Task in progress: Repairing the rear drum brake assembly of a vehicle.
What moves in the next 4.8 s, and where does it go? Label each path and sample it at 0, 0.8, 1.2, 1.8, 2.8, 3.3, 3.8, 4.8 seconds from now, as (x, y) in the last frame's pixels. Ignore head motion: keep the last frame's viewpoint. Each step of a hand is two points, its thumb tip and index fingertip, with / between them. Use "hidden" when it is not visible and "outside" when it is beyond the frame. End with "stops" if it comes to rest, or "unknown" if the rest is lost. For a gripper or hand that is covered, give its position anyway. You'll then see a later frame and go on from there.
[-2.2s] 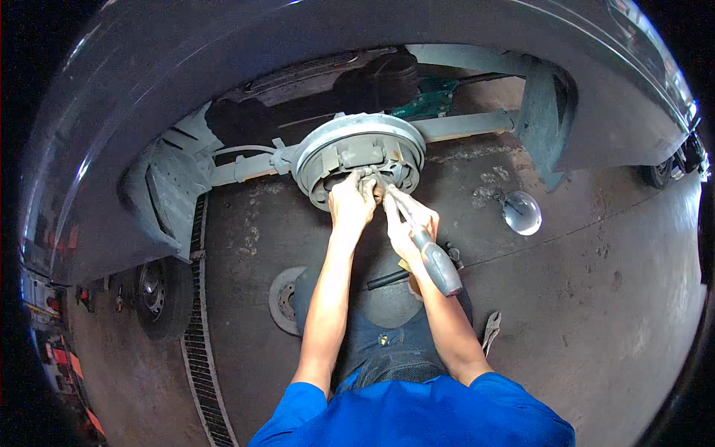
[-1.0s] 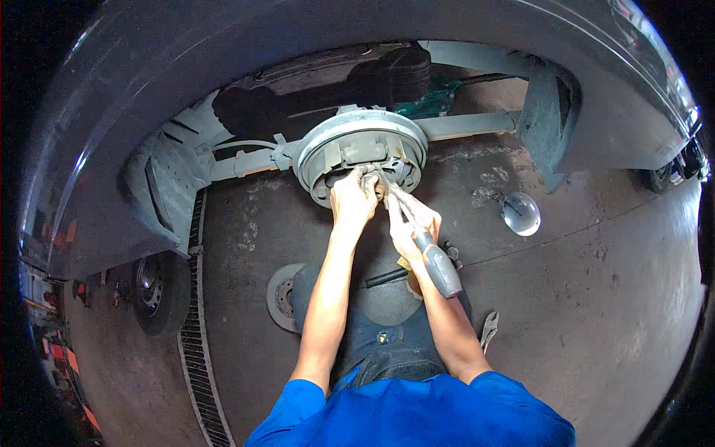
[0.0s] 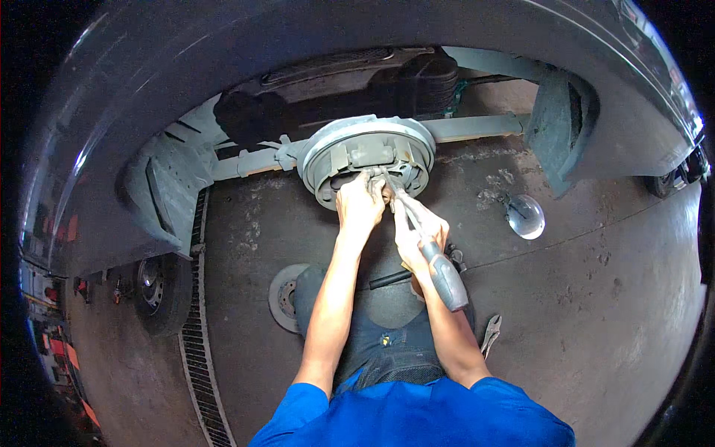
long screwdriver with gray handle: (426, 242) (431, 229) (429, 235) (421, 238) (423, 241) (425, 241) (426, 234) (443, 223)
right hand: (402, 202)/(402, 195) (403, 196)/(405, 188) (405, 198)/(405, 190) (396, 198)/(397, 190) (400, 201)/(401, 192) (399, 201)/(399, 191) (401, 194)/(402, 185) (405, 190)/(407, 181)

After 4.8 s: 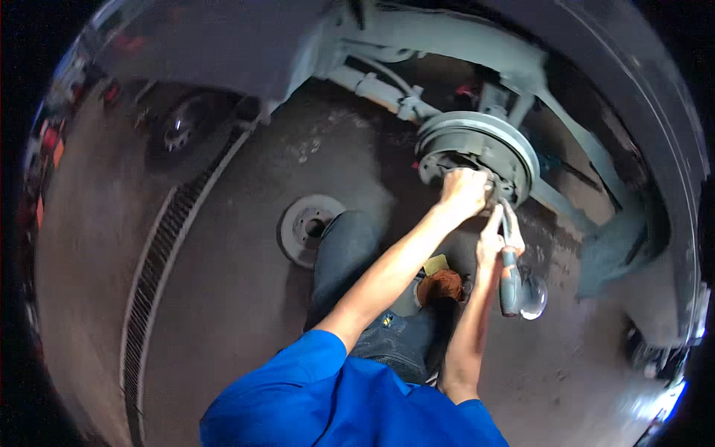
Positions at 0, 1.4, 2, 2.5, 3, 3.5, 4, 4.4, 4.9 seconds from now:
long screwdriver with gray handle: (508, 251) (493, 274) (476, 337) (480, 312) stops
silver locking pliers: (458, 369) (458, 369) (458, 369) (463, 371) (493, 356) (494, 295) (467, 212) (453, 245) (456, 261)
left hand: (488, 187)/(483, 179) (478, 186)/(477, 173) (377, 260)/(375, 251) (371, 264)/(370, 255) (453, 306)/(451, 303) (445, 214)/(446, 223) (437, 205)/(445, 212) (413, 190)/(424, 195) (426, 189)/(435, 197)
right hand: (499, 206)/(503, 200) (492, 228)/(499, 220) (471, 344)/(470, 342) (439, 356)/(452, 365) (437, 342)/(452, 335) (435, 322)/(449, 316) (432, 304)/(432, 305) (412, 287)/(420, 287) (431, 285)/(423, 293)

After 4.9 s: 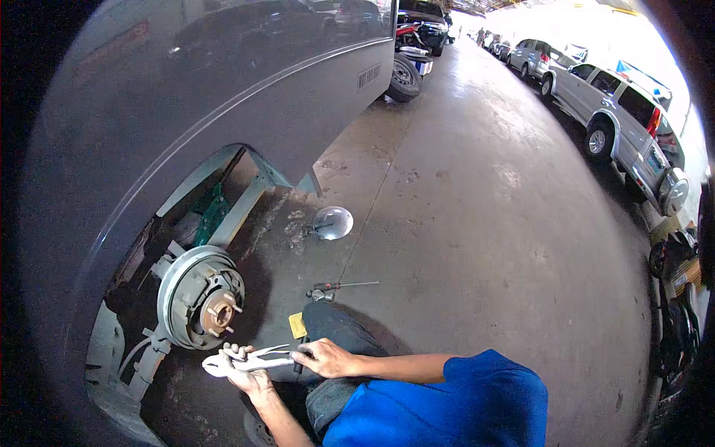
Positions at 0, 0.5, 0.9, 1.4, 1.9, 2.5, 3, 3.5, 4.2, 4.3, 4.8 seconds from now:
silver locking pliers: (248, 362) (258, 353) (255, 348) (235, 342) (231, 336) (224, 339) (224, 344) (226, 331) (221, 320) (221, 320) (221, 302)
left hand: (219, 351)/(225, 343) (235, 343)/(239, 335) (256, 335)/(250, 335) (235, 326)/(223, 328) (226, 320)/(220, 315) (219, 317)/(224, 316) (216, 318)/(226, 315) (210, 310)/(222, 311) (206, 325)/(218, 309) (205, 333)/(219, 315) (224, 290)/(232, 287)
right hand: (293, 356)/(304, 357) (296, 363)/(291, 349) (282, 366)/(289, 362) (250, 362)/(259, 368) (245, 360)/(241, 349) (233, 359)/(238, 359) (225, 359)/(241, 353) (246, 351)/(237, 339) (251, 342)/(253, 333) (249, 344)/(250, 335) (258, 300)/(252, 297)

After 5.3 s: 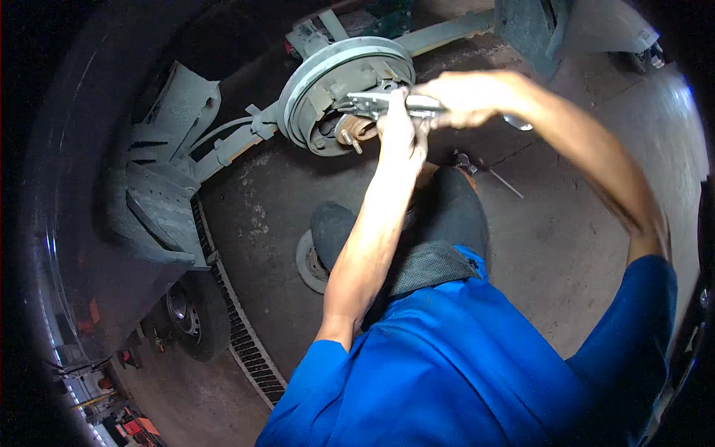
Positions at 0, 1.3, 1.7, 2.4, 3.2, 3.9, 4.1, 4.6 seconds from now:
silver locking pliers: (393, 105) (379, 162) (377, 160) (376, 137) (394, 95) (388, 186) (368, 186) (339, 163)
left hand: (404, 90)/(412, 91) (384, 144)/(388, 154) (383, 149)/(383, 156) (377, 114)/(389, 117) (384, 77)/(407, 71) (399, 176)/(398, 160) (367, 172)/(374, 164) (337, 155)/(340, 161)
right hand: (444, 124)/(430, 114) (399, 165)/(401, 196) (391, 168)/(401, 191) (384, 174)/(389, 157) (421, 85)/(432, 93) (404, 204)/(390, 202) (374, 199)/(352, 191) (334, 186)/(321, 165)

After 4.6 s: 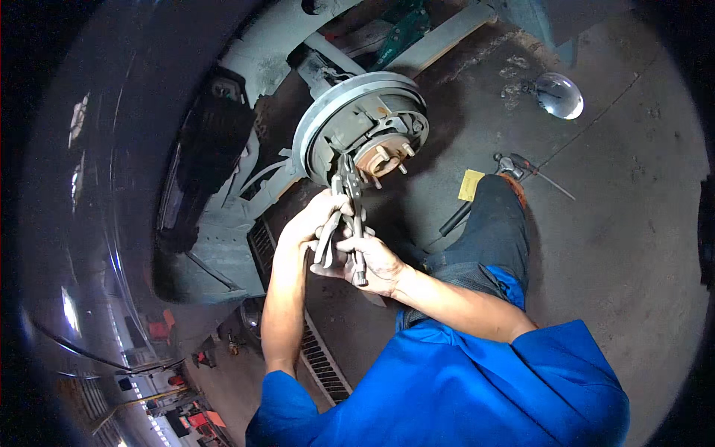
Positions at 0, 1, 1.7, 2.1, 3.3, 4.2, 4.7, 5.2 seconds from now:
long screwdriver with gray handle: (542, 175) (542, 175) (542, 175) (542, 175) (542, 175) (542, 175) (533, 169) (433, 171)
silver locking pliers: (347, 212) (348, 206) (326, 206) (317, 225) (344, 217) (543, 223) (526, 230) (526, 230)
left hand: (348, 202)/(353, 206) (365, 191)/(360, 195) (389, 151)/(380, 167) (388, 171)/(382, 180) (370, 201)/(352, 201) (404, 427)/(421, 421) outside (339, 195)/(319, 190)
right hand: (341, 238)/(328, 220) (333, 222)/(340, 233) (384, 184)/(396, 193) (364, 215)/(372, 219) (375, 197)/(361, 226) (538, 214)/(557, 223) (535, 168)/(537, 164) (485, 142)/(492, 121)

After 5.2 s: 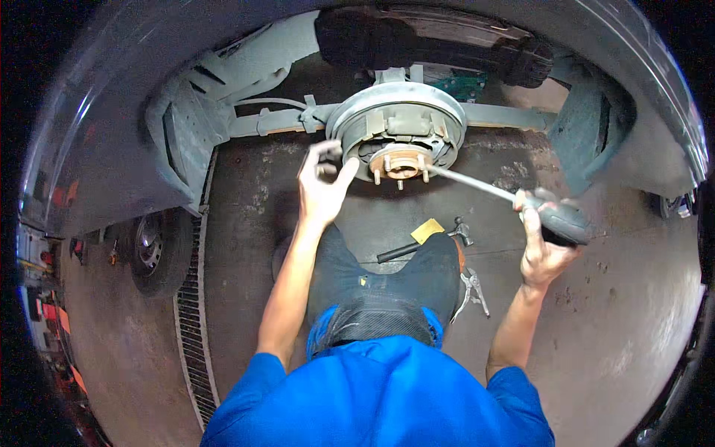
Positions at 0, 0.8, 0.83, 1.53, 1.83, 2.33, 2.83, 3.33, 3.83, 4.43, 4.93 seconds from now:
long screwdriver with gray handle: (514, 199) (467, 140) (465, 139) (462, 111) (470, 126) (469, 119) (474, 137) (475, 134) (475, 130) (511, 241) (490, 262)
left hand: (362, 167)/(346, 150) (390, 154)/(349, 97) (390, 154)/(349, 97) (366, 125)/(349, 100) (369, 122)/(351, 96) (366, 118)/(350, 95) (366, 121)/(349, 98) (361, 122)/(348, 99) (360, 120)/(347, 98) (371, 144)/(341, 98) (367, 136)/(341, 96)
right hand: (523, 206)/(537, 197) (474, 151)/(481, 142) (475, 146)/(480, 139) (470, 106)/(475, 103) (477, 106)/(486, 108) (498, 82)/(492, 108) (519, 117)/(511, 132) (514, 112)/(510, 125) (510, 106)/(504, 115) (522, 262)/(511, 250) (457, 305)/(483, 298)

